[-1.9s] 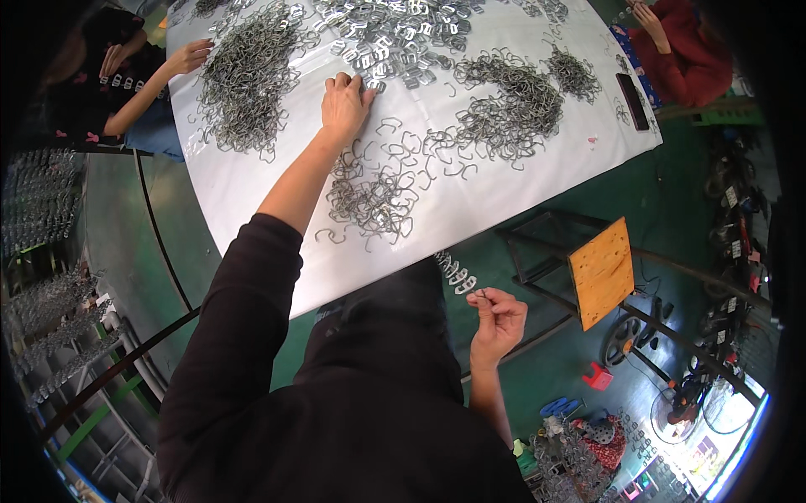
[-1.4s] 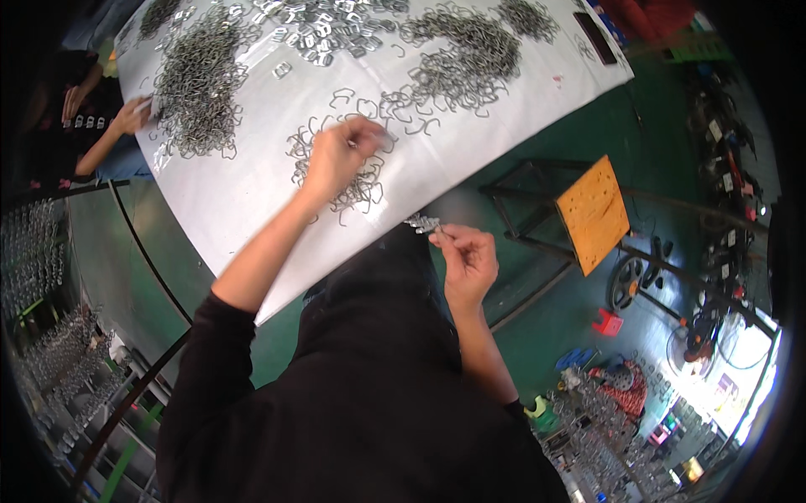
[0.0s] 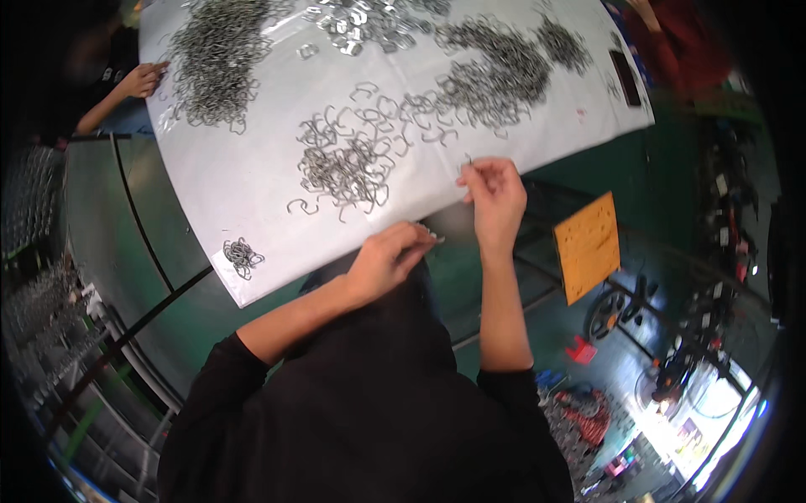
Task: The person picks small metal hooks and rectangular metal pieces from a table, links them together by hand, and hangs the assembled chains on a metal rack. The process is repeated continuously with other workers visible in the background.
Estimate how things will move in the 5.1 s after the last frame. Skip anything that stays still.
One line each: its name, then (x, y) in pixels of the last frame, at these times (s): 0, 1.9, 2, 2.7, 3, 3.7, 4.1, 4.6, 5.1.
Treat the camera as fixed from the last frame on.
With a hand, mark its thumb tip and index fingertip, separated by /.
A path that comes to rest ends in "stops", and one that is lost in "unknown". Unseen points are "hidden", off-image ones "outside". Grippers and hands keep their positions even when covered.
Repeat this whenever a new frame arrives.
chain of metal hooks and plates: (428, 233) (441, 255) (441, 253) (400, 234) (429, 242) (436, 227) (440, 232) (438, 234) (435, 242)
rectangular metal plate: hidden (447, 256) (444, 254) (434, 256) (434, 243) hidden hidden hidden hidden
small wire hook: hidden hidden hidden (390, 101) (450, 210) (450, 234) (462, 249) (454, 253) hidden
rectangular metal plate: hidden hidden hidden hidden hidden hidden hidden (332, 36) (437, 226)
left hand: (422, 250)/(429, 241) (429, 262)/(440, 252) (428, 262)/(439, 251) (425, 265)/(433, 255) (421, 250)/(426, 240) (429, 238)/(430, 230) (405, 179)/(408, 169) (345, 32)/(340, 29) (427, 232)/(449, 212)
right hand: (466, 167)/(477, 166) (445, 258)/(462, 256) (451, 253)/(468, 249) (399, 107)/(401, 100) (457, 214)/(458, 214) (453, 245)/(454, 242) (460, 250)/(463, 244) (458, 256)/(460, 252) (444, 249)/(447, 247)

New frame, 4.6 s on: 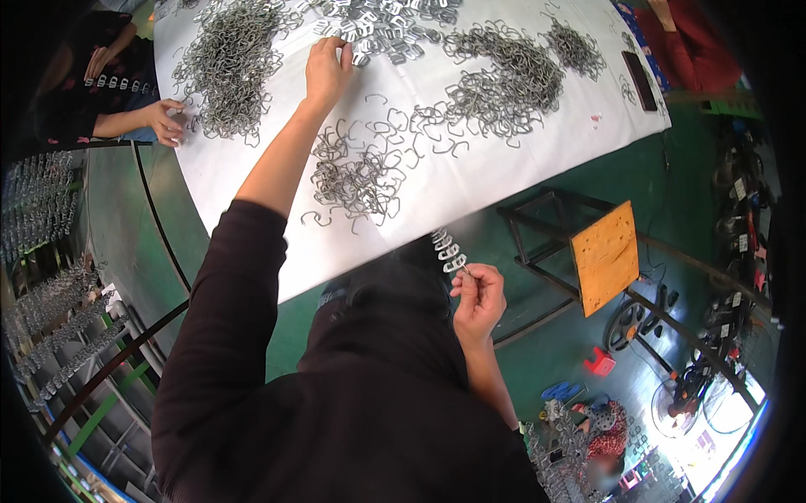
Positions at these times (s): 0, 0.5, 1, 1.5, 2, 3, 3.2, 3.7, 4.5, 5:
chain of metal hooks and plates: (448, 251) (445, 259) (438, 253) (420, 254) (417, 253) (457, 266) (448, 259) (452, 257) (487, 323) (427, 353)
rectangular metal plate: (341, 52) (446, 243) (439, 265) (432, 275) (441, 275) hidden hidden hidden hidden hidden
small wire hook: hidden hidden hidden hidden (423, 97) (466, 268) (478, 278) hidden hidden hidden
rectangular metal plate: hidden hidden hidden hidden hidden hidden hidden (365, 66) (484, 310) (433, 334)
left hand: (354, 48)/(349, 44) (436, 250)/(458, 230) (426, 273)/(440, 261) (423, 285)/(434, 274) (429, 286)/(442, 277) (441, 266)/(445, 257) (387, 115)/(384, 105) (382, 81)/(369, 74) (482, 314)/(491, 310) (427, 334)/(437, 328)
right hand: (467, 274)/(469, 270) (454, 267)/(457, 265) (453, 268)/(461, 262) (424, 133)/(423, 119) (424, 98)/(429, 95) (468, 278)/(488, 280) (473, 285)/(490, 296) (460, 280)/(474, 291) (474, 335)/(476, 350) (436, 369)/(445, 377)

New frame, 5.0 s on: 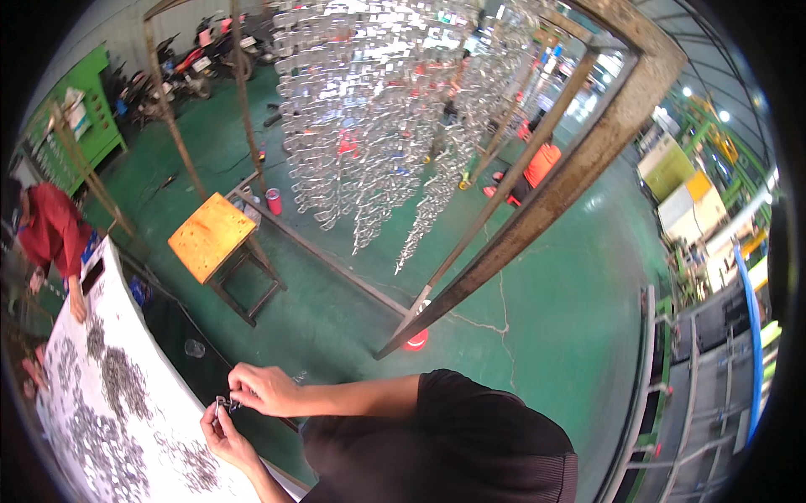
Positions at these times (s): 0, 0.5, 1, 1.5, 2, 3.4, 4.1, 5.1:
chain of metal hooks and plates: (230, 405) (253, 434) (235, 454) (243, 453) (255, 405) (227, 98) (295, 90) (285, 108)
rectangular metal plate: (220, 405) (253, 428) (252, 434) (256, 427) (254, 382) hidden hidden hidden
small wire hook: hidden hidden (180, 425) (171, 396) (250, 367) hidden hidden hidden
left hand: (219, 410)/(214, 404) (257, 435)/(250, 432) (257, 438)/(251, 436) (262, 431)/(254, 427) (259, 389)/(249, 387) (231, 340)/(233, 337) (243, 377)/(244, 377) (244, 383)/(245, 383)
right hand: (235, 394)/(238, 384) (213, 399)/(215, 394) (179, 424)/(178, 417) (172, 396)/(170, 391) (257, 368)/(255, 351) outside outside outside

